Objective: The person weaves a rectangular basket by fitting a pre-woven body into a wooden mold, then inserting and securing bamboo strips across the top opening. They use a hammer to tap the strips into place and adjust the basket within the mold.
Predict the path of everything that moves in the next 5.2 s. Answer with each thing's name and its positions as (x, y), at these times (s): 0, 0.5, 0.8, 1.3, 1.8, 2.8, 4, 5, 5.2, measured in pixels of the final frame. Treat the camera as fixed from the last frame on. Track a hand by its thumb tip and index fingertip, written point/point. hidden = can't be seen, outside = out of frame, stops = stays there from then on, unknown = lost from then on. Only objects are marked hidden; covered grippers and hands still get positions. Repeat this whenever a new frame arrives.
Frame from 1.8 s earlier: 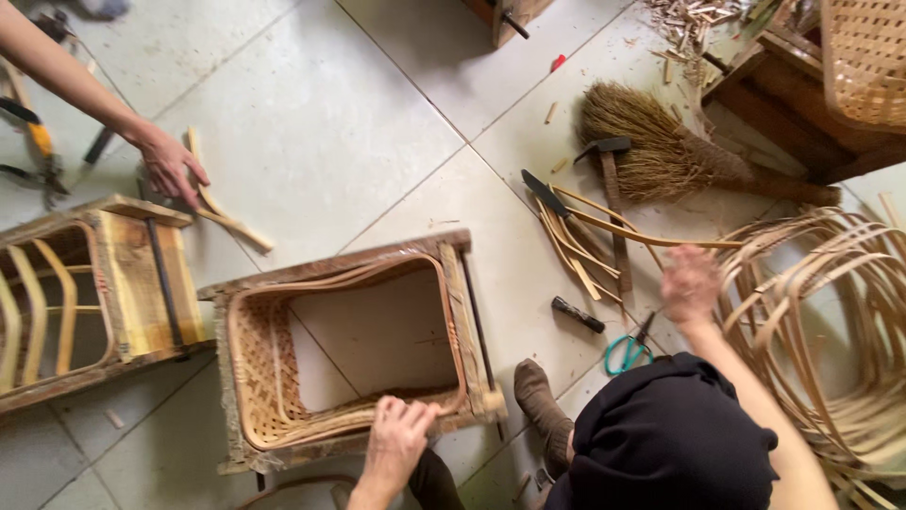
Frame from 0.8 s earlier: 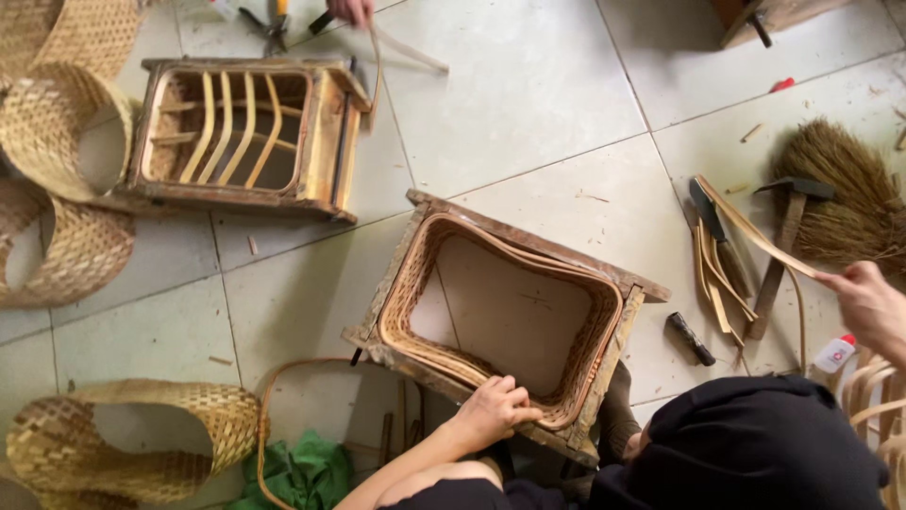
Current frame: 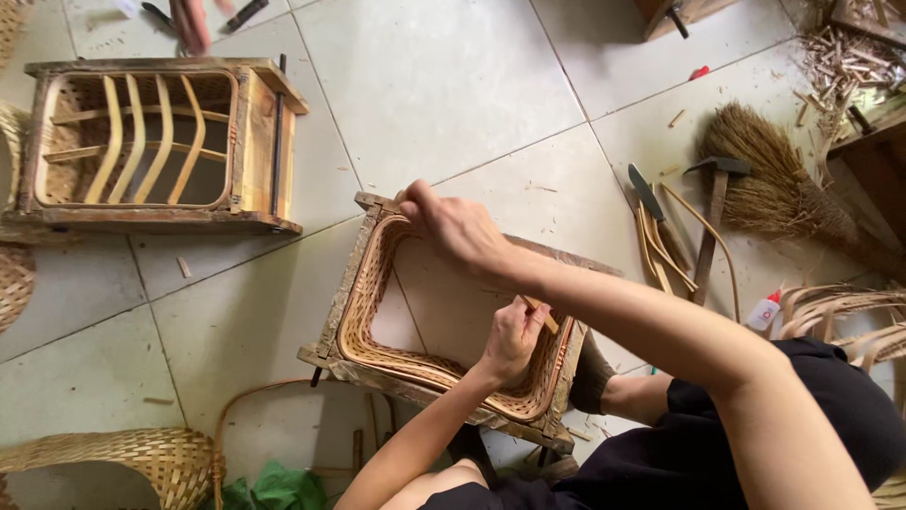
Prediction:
long bamboo strip: (532, 305) (543, 317) (524, 305) (493, 285) (463, 265) stops
long bamboo strip: (716, 241) (716, 241) (716, 241) (716, 241) (736, 274) hidden (502, 365) (497, 361) (465, 311)
left hand: (547, 304)/(546, 300) (537, 304)/(536, 292) (522, 299)/(524, 310) (511, 292)/(508, 287) (550, 385)/(534, 359) (537, 345)/(510, 284) (504, 337)/(508, 337) (499, 338)/(500, 331) (501, 316)/(502, 313)
right hand: (406, 205)/(412, 203) (398, 227)/(409, 213) (396, 248)/(396, 239) (395, 259)/(393, 250) (679, 205)/(683, 202) (501, 244)/(485, 222) (381, 291)/(386, 282) (373, 299)/(382, 295) (392, 306)/(385, 286)

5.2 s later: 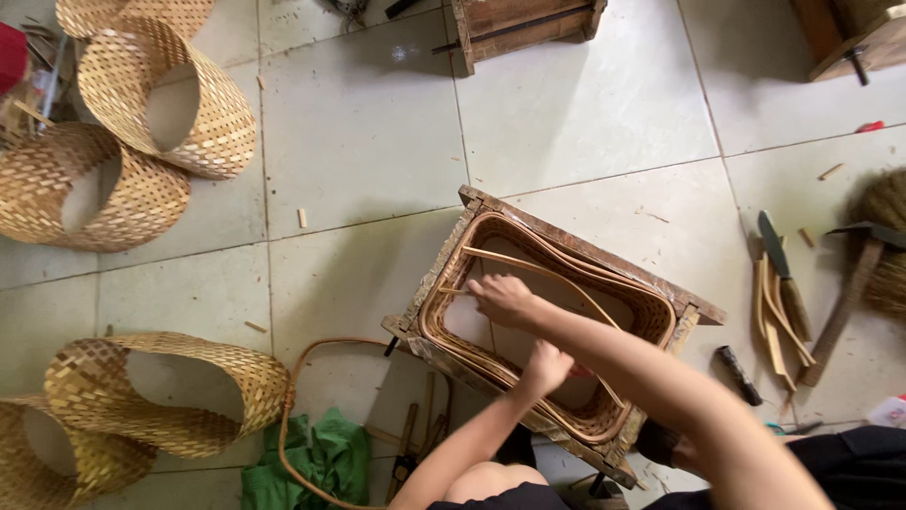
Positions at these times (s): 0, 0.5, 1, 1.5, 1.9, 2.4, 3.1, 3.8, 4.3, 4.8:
wooden mold with woven basket: (546, 330) (547, 327) (558, 235) (567, 215) (565, 221) (553, 271) (569, 280) (561, 285) stops
hammer with wooden handle: (854, 290) (854, 290) (854, 290) (854, 290) (854, 290) (854, 290) (855, 308) (885, 302) (842, 378) (810, 372)
long bamboo strip: (545, 329) (576, 272) stops
left hand: (583, 344)/(584, 341) (477, 395)/(487, 353) (538, 325)/(527, 285) (459, 300)/(463, 293) (470, 317)/(476, 308) (526, 378)/(539, 333) (551, 378)/(550, 345) (579, 403)/(571, 351) (574, 386)/(572, 347) (575, 384)/(571, 346)
right hand: (473, 305)/(470, 284) (555, 440)/(533, 387) (647, 316)/(608, 270) (536, 282)/(538, 281) (542, 291)/(542, 288) (633, 366)/(629, 345) (824, 310)/(858, 309) (867, 296)/(876, 307) (738, 369)/(706, 321) (724, 365)/(696, 323)

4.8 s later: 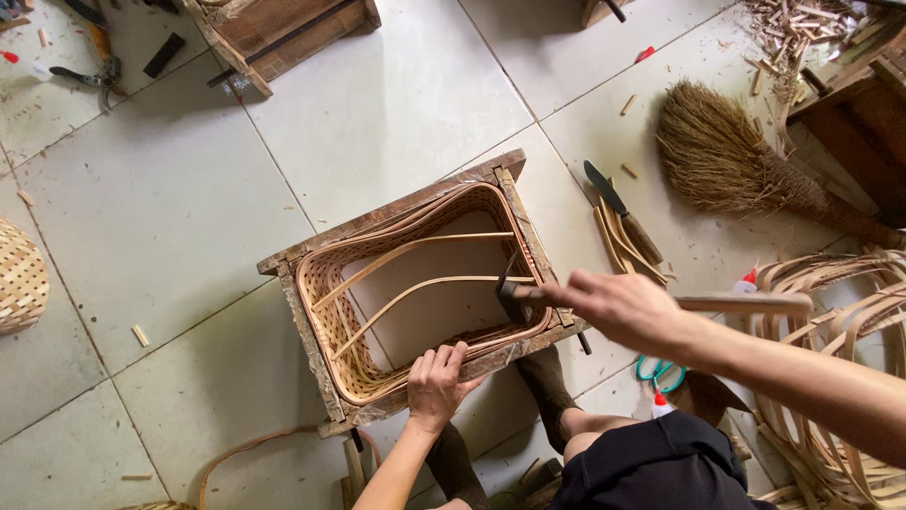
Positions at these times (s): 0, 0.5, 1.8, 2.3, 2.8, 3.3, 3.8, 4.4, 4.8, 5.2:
hammer with wooden handle: (637, 299) (648, 309) (647, 210) stops
short bamboo strip: hidden hidden (610, 227) (585, 248) (482, 275) (485, 278) (481, 279) (483, 279) (479, 282) (466, 270)
left hand: (479, 376)/(461, 344) (481, 377)/(463, 344) (499, 389)/(472, 351) (495, 382)/(487, 349) (501, 375)/(485, 349) (487, 329)/(463, 299) (424, 222)/(422, 219) (423, 230)/(409, 220) (422, 223)/(404, 214) (437, 299)/(429, 285)
right hand: (585, 311)/(550, 283) (613, 320)/(568, 292) (597, 241)/(609, 234) (547, 193)/(540, 184) (469, 205)/(469, 212) (464, 211)/(468, 219) (466, 211)/(465, 219) (465, 212)/(462, 220) (456, 211)/(456, 219) (559, 170)/(559, 169)

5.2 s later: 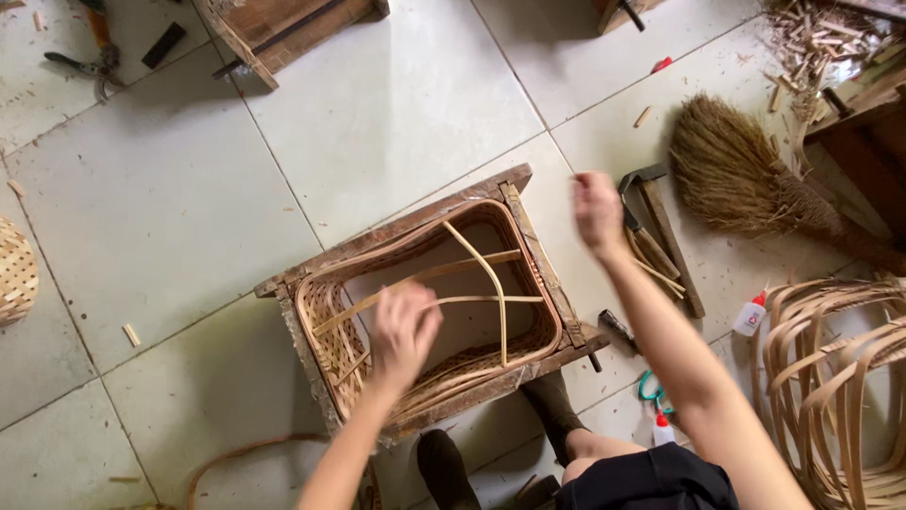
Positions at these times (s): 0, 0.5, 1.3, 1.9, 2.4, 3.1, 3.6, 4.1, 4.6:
short bamboo strip: hidden (616, 259) (452, 315) (458, 313) (455, 303) (434, 332) stops
short bamboo strip: hidden hidden (626, 270) (626, 270) (626, 270) (615, 274) (598, 230) (444, 343) (420, 344)
left hand: (440, 311)/(432, 297) (463, 408)/(448, 375) (467, 407)/(453, 382) (404, 236)/(402, 232) (395, 241)/(391, 235) (368, 282)/(366, 277) (373, 272)/(369, 267) stops
right hand: (570, 182)/(570, 180) (599, 169)/(600, 157) (434, 228)/(438, 234) (436, 239)/(439, 236) (444, 249)/(430, 229) (600, 234)/(623, 216) (584, 186)/(587, 170) (360, 282)/(355, 287) (394, 252)/(391, 274)

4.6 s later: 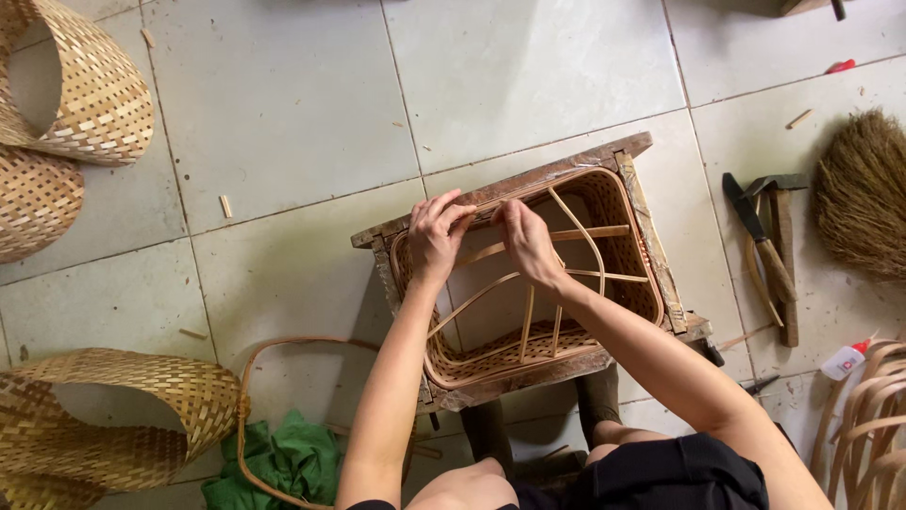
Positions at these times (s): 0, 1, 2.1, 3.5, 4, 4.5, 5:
short bamboo strip: (760, 283) (760, 283) (718, 288) (499, 298) (500, 305) (500, 307) (485, 282)
knife with wooden handle: (760, 238) (760, 238) (724, 262) (711, 260) stops
left hand: (472, 212)/(468, 206) (442, 224)/(453, 217) (434, 224)/(428, 218) (439, 219)/(434, 215) (441, 220)/(436, 217) (440, 221)/(436, 215) (421, 232)/(421, 220)
right hand: (506, 198)/(492, 220) (590, 212)/(570, 194) (695, 234)/(719, 228) (475, 216)/(463, 208) (470, 230)/(472, 233) (469, 233)/(468, 234) (519, 224)/(512, 193)

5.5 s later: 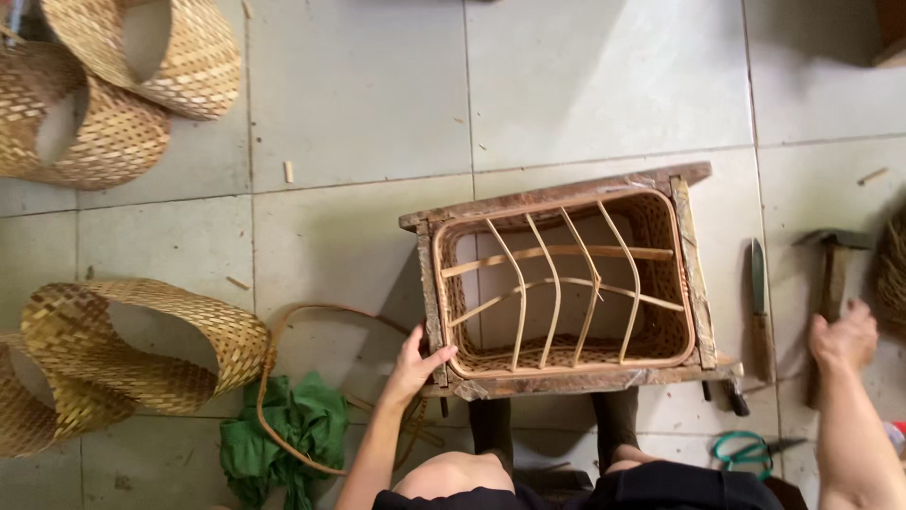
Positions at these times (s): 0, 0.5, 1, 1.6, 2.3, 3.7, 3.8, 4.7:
hammer with wooden handle: (830, 300) (733, 246) (518, 309) (512, 246) (584, 251) (702, 438) (671, 432) (574, 395)
left hand: (451, 352)/(441, 328) (458, 344)/(431, 326) (461, 352)/(454, 325) (457, 349)/(445, 321) (455, 351)/(451, 329) (449, 357)/(444, 335) (449, 355)/(443, 334) (422, 331)/(431, 313)
right hand: (810, 300)/(857, 283) (717, 268)/(707, 253) (525, 317)/(499, 281) (513, 261)/(498, 225) (592, 261)/(582, 221) (701, 474)/(687, 459) (688, 476)/(673, 447) (600, 411)/(551, 372)

